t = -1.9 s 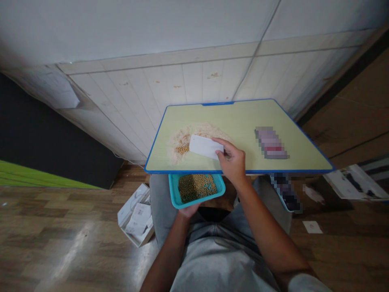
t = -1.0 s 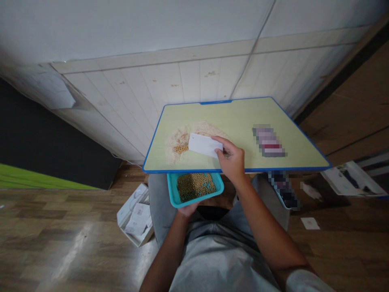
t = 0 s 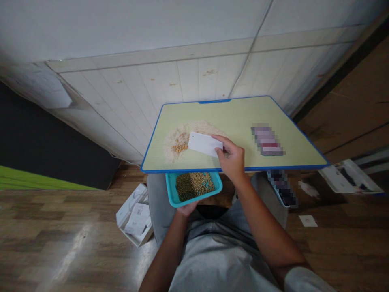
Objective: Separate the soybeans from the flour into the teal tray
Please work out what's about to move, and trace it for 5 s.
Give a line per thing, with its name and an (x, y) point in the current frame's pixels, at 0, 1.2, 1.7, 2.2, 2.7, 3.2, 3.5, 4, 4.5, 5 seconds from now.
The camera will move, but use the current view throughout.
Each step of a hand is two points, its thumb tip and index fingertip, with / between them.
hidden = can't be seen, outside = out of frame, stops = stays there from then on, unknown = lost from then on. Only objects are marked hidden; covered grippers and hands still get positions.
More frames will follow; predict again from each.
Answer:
white plastic scraper card: (205, 144) (207, 141) (206, 143) (207, 141) (208, 141) (208, 141) (209, 140) (203, 144) (201, 148) (198, 151)
right hand: (217, 150)/(210, 137) (219, 148)/(213, 135) (218, 149)/(212, 135) (218, 149)/(212, 135) (219, 148)/(213, 134) (220, 148)/(213, 134) (219, 148)/(214, 134) (216, 150)/(209, 137) (213, 151)/(205, 140) (211, 154)/(203, 143)

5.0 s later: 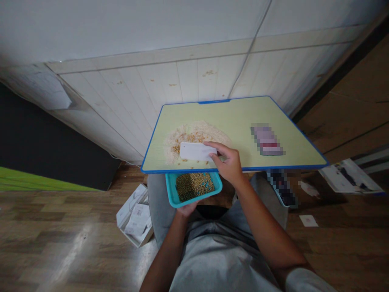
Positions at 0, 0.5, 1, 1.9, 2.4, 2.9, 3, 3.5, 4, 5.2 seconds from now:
white plastic scraper card: (198, 152) (197, 154) (196, 157) (195, 158) stops
right hand: (211, 154)/(203, 143) (210, 156)/(202, 147) (209, 158)/(201, 149) (208, 159)/(199, 150) (208, 159)/(199, 151) (208, 160)/(199, 152) stops

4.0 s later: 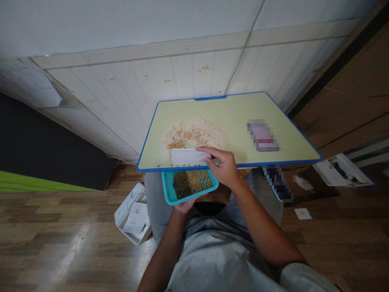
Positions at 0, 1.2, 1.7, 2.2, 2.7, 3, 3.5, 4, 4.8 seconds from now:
white plastic scraper card: (191, 157) (191, 157) (190, 158) (190, 159) (191, 159) (191, 160) (190, 161) (189, 159) (174, 159)
teal tray with beans: (190, 183) (190, 183) (189, 183) (188, 183) (189, 183) (189, 184) (188, 184) (187, 184) (182, 182)
left hand: (178, 180)/(189, 170) (178, 180)/(188, 170) (178, 180)/(188, 170) (179, 179)/(188, 170) (179, 179)/(188, 168) (179, 179)/(188, 168) (179, 178)/(187, 168) (177, 179)/(186, 169) (171, 180)/(180, 170)
right hand: (204, 158)/(194, 150) (205, 160)/(194, 152) (206, 161)/(193, 152) (206, 162)/(193, 153) (206, 163)/(193, 154) (206, 164)/(193, 155) (206, 165)/(193, 156) (204, 162)/(192, 153) (189, 161)/(174, 153)

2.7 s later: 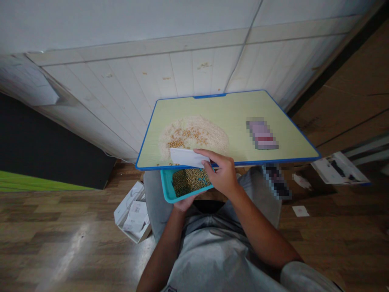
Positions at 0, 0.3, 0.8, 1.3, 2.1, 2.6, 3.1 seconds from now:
white plastic scraper card: (190, 157) (190, 157) (189, 159) (188, 157) (173, 157) (168, 159) (206, 148)
teal tray with beans: (188, 182) (188, 182) (188, 182) (186, 182) (181, 180) (179, 180) (190, 181)
left hand: (178, 177)/(187, 166) (178, 177)/(187, 167) (178, 176)/(187, 166) (176, 178)/(185, 167) (170, 178)/(179, 168) (167, 179)/(178, 168) (176, 179)/(188, 169)
right hand: (205, 161)/(192, 152) (205, 162)/(192, 152) (205, 163)/(192, 154) (203, 160)/(191, 151) (188, 159)/(173, 151) (184, 158)/(168, 152) (220, 154)/(212, 142)

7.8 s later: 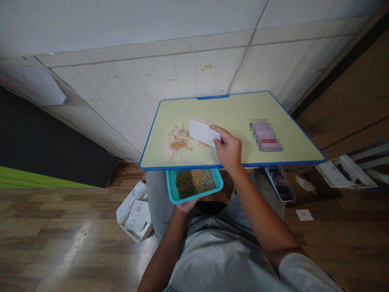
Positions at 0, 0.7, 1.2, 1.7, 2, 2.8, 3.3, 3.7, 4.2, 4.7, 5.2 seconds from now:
white plastic scraper card: (205, 134) (204, 134) (203, 135) (210, 132) (208, 133) (214, 132) (212, 132) (213, 133) (209, 134) (206, 128) (206, 123)
right hand: (216, 141)/(208, 127) (215, 141)/(208, 128) (215, 142)/(207, 129) (221, 139)/(216, 125) (220, 141)/(213, 127) (225, 141)/(217, 126) (224, 140)/(216, 126) (225, 141)/(217, 127) (221, 141)/(214, 128) (217, 135)/(207, 122) (217, 130)/(209, 116)

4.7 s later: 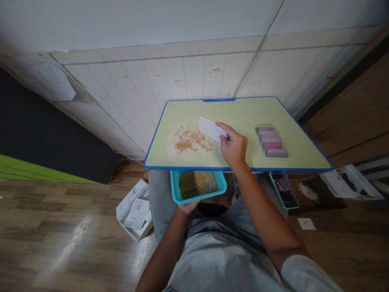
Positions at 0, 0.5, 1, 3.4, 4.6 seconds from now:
white plastic scraper card: (213, 130) (213, 125) (207, 126) (205, 135) (202, 137)
teal tray with beans: (198, 184) (199, 184) (199, 184) (198, 184) (189, 182)
right hand: (223, 138)/(214, 124) (224, 133)/(216, 118) (217, 132)/(208, 118) (217, 141)/(208, 127) (215, 143)/(204, 130)

